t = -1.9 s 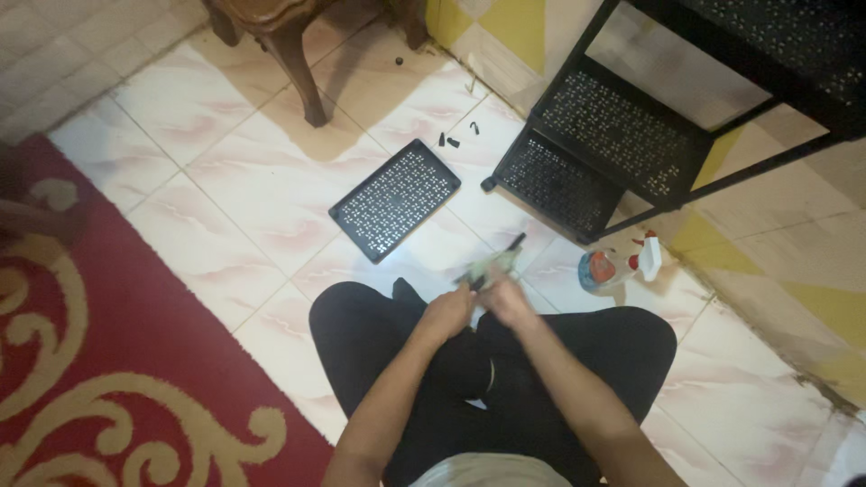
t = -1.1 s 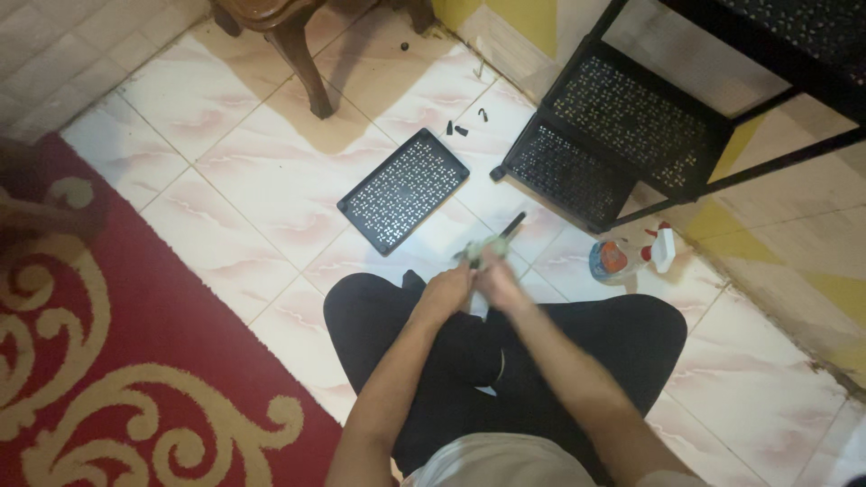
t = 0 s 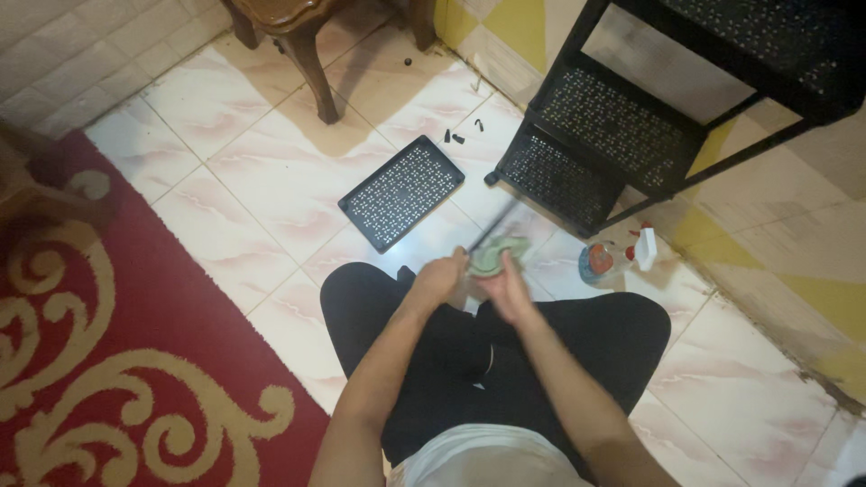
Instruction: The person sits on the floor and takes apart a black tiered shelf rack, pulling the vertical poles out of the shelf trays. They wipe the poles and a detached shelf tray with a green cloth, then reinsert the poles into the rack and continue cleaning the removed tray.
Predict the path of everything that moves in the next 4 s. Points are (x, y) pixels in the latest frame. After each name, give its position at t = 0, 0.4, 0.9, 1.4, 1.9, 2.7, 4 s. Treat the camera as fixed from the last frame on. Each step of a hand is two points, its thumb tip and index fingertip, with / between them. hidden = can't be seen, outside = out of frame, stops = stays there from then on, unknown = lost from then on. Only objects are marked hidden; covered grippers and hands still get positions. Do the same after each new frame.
green cloth: (495, 256) (522, 202) (462, 258) (494, 245) (508, 221) (513, 213) (477, 258)
right hand: (508, 252)/(488, 249) (522, 198)/(508, 199) (480, 269)/(467, 240) (484, 265)/(481, 261) (522, 224)/(510, 221) (530, 205)/(516, 205) (484, 252)/(470, 251)

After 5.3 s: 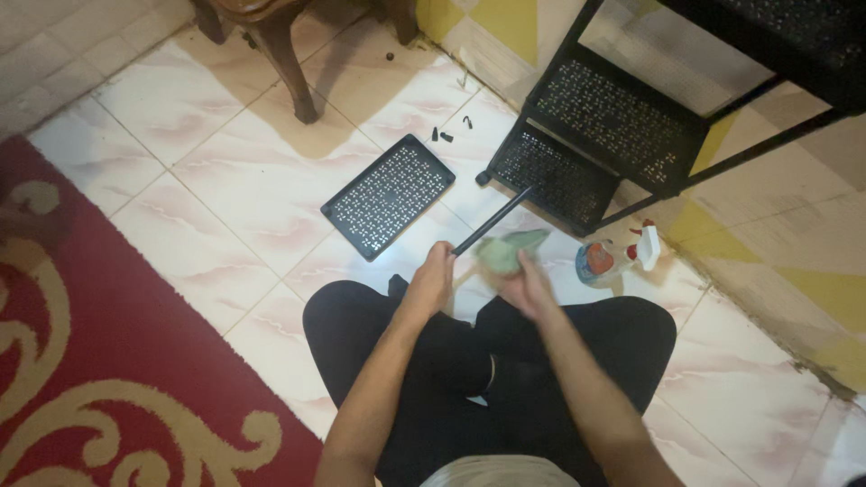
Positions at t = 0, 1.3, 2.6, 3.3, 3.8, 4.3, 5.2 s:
black plastic pole: (489, 225) (489, 236) (495, 231) (497, 251) (504, 238) (500, 244) (482, 268)
green cloth: (507, 252) (473, 247) (495, 261) (532, 218) (546, 218) (541, 211) (470, 288)
left hand: (451, 258)/(448, 250) (463, 276)/(456, 271) (457, 259)/(448, 257) (456, 266)/(464, 284) (463, 263)/(456, 262) (471, 271)/(463, 269) (460, 264)/(448, 268)
right hand: (519, 253)/(502, 246) (494, 236)/(486, 234) (528, 251)/(500, 245) (549, 217)/(541, 217) (563, 210)/(555, 199) (540, 213)/(518, 206) (485, 277)/(473, 256)

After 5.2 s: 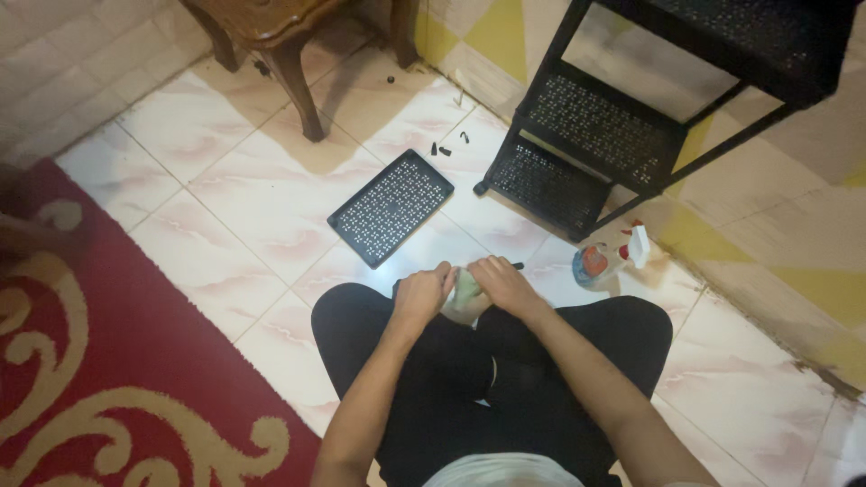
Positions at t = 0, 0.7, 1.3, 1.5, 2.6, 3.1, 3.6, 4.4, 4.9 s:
black plastic pole: (476, 275) (457, 250) (588, 240) (657, 226) outside outside outside outside outside
green cloth: (465, 295) (486, 263) (488, 277) stops
black tiered shelf rack: (601, 130) (601, 130) (601, 130) (601, 130) (601, 130) (600, 121) (596, 129) (584, 144) (583, 143)
left hand: (455, 271)/(444, 276) (413, 272)/(406, 277) (515, 218)/(510, 207) (533, 127)/(499, 98) (712, 136)/(724, 108) (807, 115)/(801, 96) (804, 120)/(785, 106) (695, 110)/(675, 46) (704, 110)/(671, 62)
right hand: (480, 283)/(467, 263) (477, 283)/(489, 272) (580, 242)/(571, 239) (639, 233)/(629, 229) outside (805, 95)/(818, 89) outside outside outside

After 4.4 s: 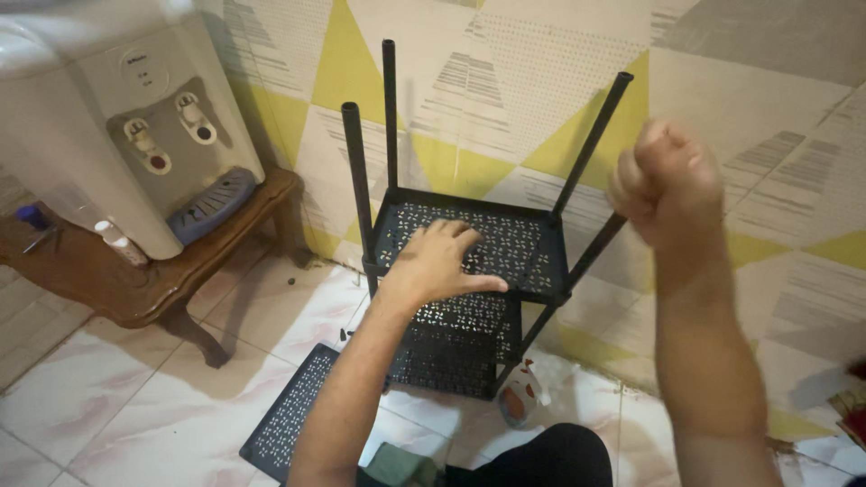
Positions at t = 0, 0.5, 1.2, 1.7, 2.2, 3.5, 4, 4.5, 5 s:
black plastic pole: (613, 226) (627, 219) (627, 223) (620, 214) (614, 204) (623, 224) (616, 215) stops
right hand: (652, 146)/(664, 181) (616, 198)/(619, 227) (615, 253)/(616, 263) (587, 230)/(593, 239) (590, 195)/(591, 225) (682, 149)/(681, 177) (601, 204)/(602, 222) (573, 224)/(570, 239) (603, 176)/(593, 205)

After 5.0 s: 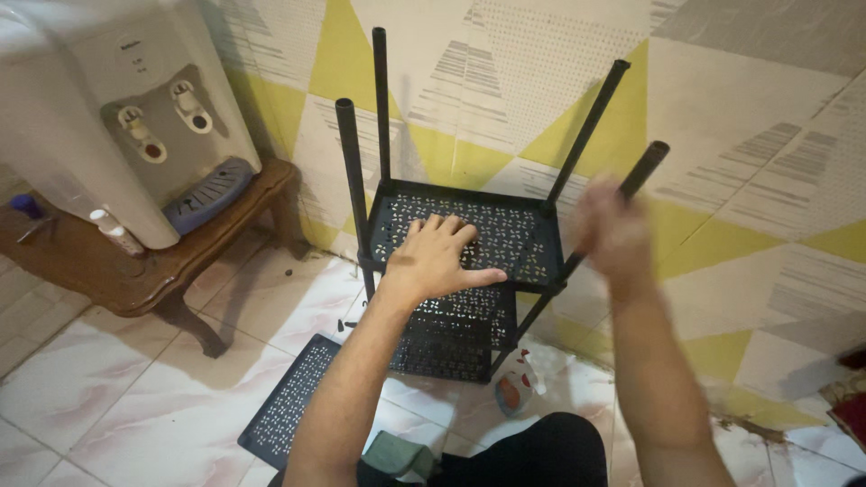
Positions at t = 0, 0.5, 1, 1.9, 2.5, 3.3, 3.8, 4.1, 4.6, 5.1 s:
black plastic pole: (613, 208) (620, 214) (623, 217) (616, 216) (609, 204) (609, 193) (642, 206) (612, 237) (612, 237) hidden
black tiered shelf rack: (453, 289) (452, 288) (451, 288) (453, 289) (450, 287) (455, 284) (469, 287) (470, 294) (465, 273) (465, 273)
spray bottle with white trigger head: (514, 387) (514, 387) (514, 387) (514, 387) (514, 387) (514, 387) (514, 387) (514, 387) (514, 387) (474, 410)
left hand: (502, 280)/(470, 238) (502, 284)/(471, 237) (503, 283)/(471, 237) (501, 278)/(467, 233) (350, 83)/(383, 107) (370, 205)/(379, 207) (390, 207)/(396, 196) (392, 232)/(370, 202) (362, 412)/(356, 403) (318, 430)/(302, 428)
right hand: (600, 172)/(590, 201) (577, 257)/(590, 268) (581, 221)/(586, 240) (607, 169)/(598, 182) (693, 80)/(664, 132) (585, 211)/(581, 217) (567, 265)/(581, 239) (567, 284)/(594, 254) (528, 370)/(528, 346) (472, 392)/(478, 367)

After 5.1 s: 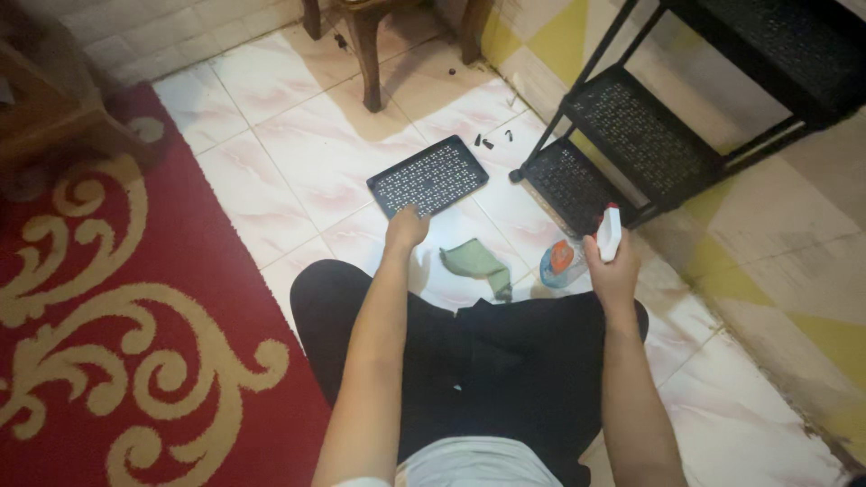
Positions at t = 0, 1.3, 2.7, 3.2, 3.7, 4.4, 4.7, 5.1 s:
black perforated shelf tray: (428, 180) (446, 201) (439, 188) (442, 191) (443, 191) (447, 196) (442, 192) (433, 190)
spray bottle with white trigger head: (578, 256) (453, 219) (454, 235) (536, 242) (442, 201) (543, 220) (526, 233) (583, 244)
left hand: (428, 215)/(414, 209) (393, 199)/(399, 202) (390, 194)/(394, 196) (392, 192)/(399, 195) (388, 193)/(394, 196) (389, 194)/(400, 199) (383, 194)/(396, 198) (375, 196)/(389, 199)
right hand: (587, 240)/(604, 224) (438, 204)/(445, 200) (445, 206)/(444, 205) (513, 209)/(516, 210) (422, 196)/(434, 190) (522, 190)/(527, 188) (510, 215)/(520, 196) (587, 228)/(600, 223)

